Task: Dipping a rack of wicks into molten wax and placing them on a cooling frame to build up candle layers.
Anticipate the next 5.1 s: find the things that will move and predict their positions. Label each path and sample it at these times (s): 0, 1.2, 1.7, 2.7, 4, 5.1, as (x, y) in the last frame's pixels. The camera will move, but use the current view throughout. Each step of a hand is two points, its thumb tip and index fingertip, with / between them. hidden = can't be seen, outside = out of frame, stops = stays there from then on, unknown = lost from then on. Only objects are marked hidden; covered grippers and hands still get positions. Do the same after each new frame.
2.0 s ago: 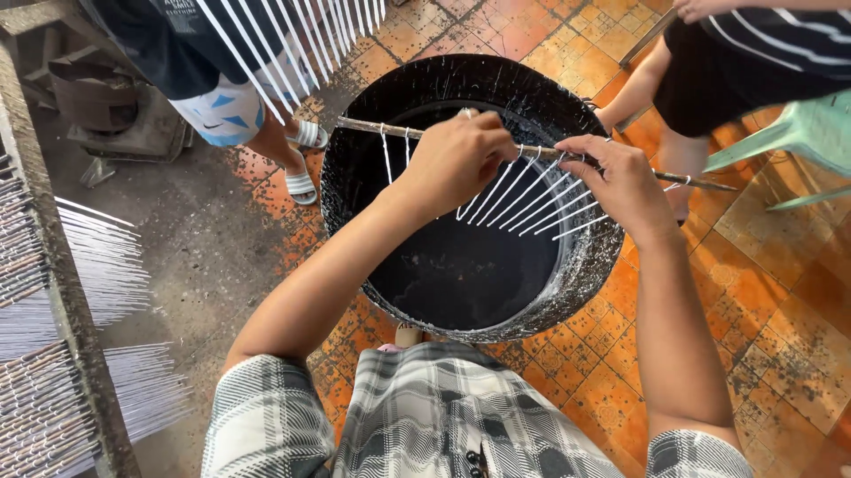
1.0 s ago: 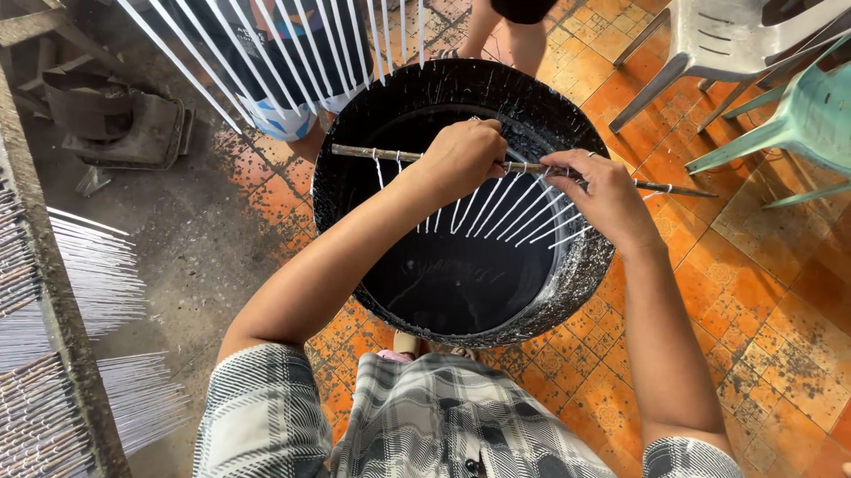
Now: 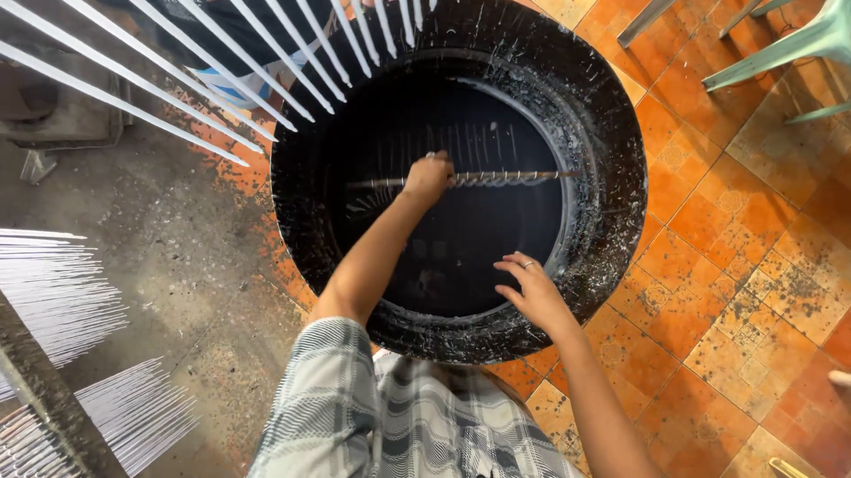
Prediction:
wooden rod with hanging white wicks: (463, 179) (468, 252) (498, 265) (550, 332) (499, 206) (469, 240)
left hand: (451, 184)/(448, 177) (453, 256)/(451, 250) (480, 268)/(474, 261) (525, 330)/(521, 324) (475, 214)/(474, 210) (449, 248)/(447, 242)
right hand: (496, 290)/(494, 267) (494, 283)/(493, 262) (511, 280)/(508, 260) (590, 346)/(566, 328) (584, 303)/(586, 272) (511, 299)/(517, 289)

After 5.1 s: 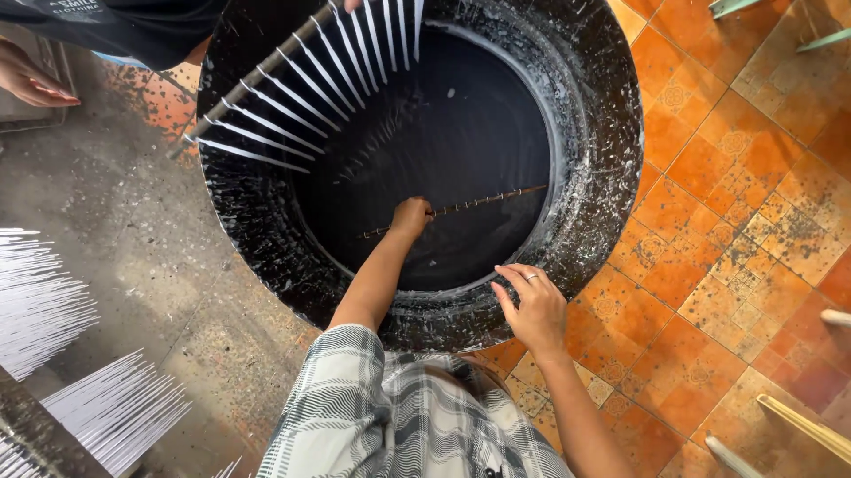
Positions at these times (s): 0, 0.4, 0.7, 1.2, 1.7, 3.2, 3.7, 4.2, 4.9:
wooden rod with hanging white wicks: (452, 210) (450, 209) (459, 220) (501, 314) (504, 463) hidden hidden outside outside
left hand: (431, 220)/(429, 213) (434, 219)/(432, 213) (442, 225)/(438, 217) (467, 276)/(455, 275) outside outside outside outside outside
right hand: (492, 285)/(499, 273) (503, 287)/(500, 274) (534, 236)/(529, 207) (592, 298)/(578, 282) (612, 297)/(601, 289) unknown

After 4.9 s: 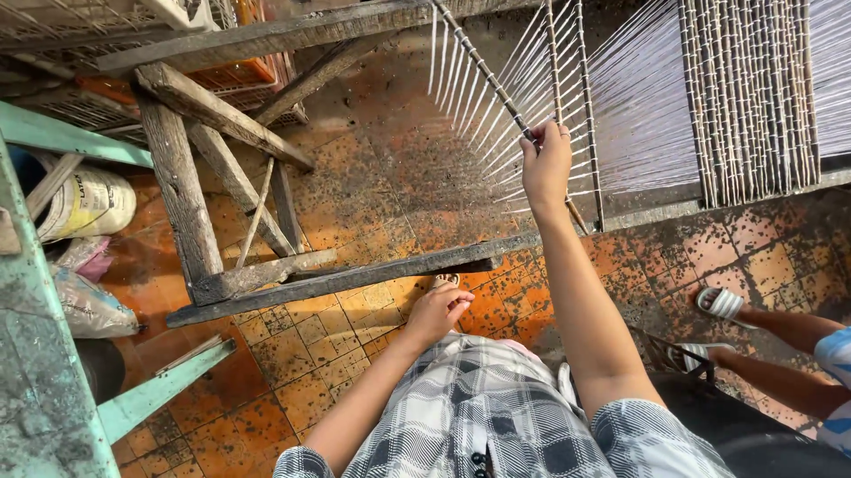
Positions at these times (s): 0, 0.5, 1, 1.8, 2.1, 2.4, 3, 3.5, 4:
wooden rod with hanging white wicks: (513, 113) (526, 102) (529, 121) (533, 110) stops
left hand: (466, 306)/(471, 300) (476, 293)/(482, 286) (465, 277)/(472, 271) (479, 234)/(484, 224) (521, 212)/(519, 211) (517, 198)/(516, 197) (506, 207)/(506, 202) (550, 203)/(551, 201) (600, 237)/(602, 235)
right hand: (522, 140)/(534, 136) (528, 142)/(539, 139) (520, 152)/(534, 150) (583, 246)/(582, 248) (594, 226)/(592, 218) (599, 175)/(579, 174) (568, 170)/(561, 164) (670, 242)/(670, 239) (704, 185)/(730, 181)

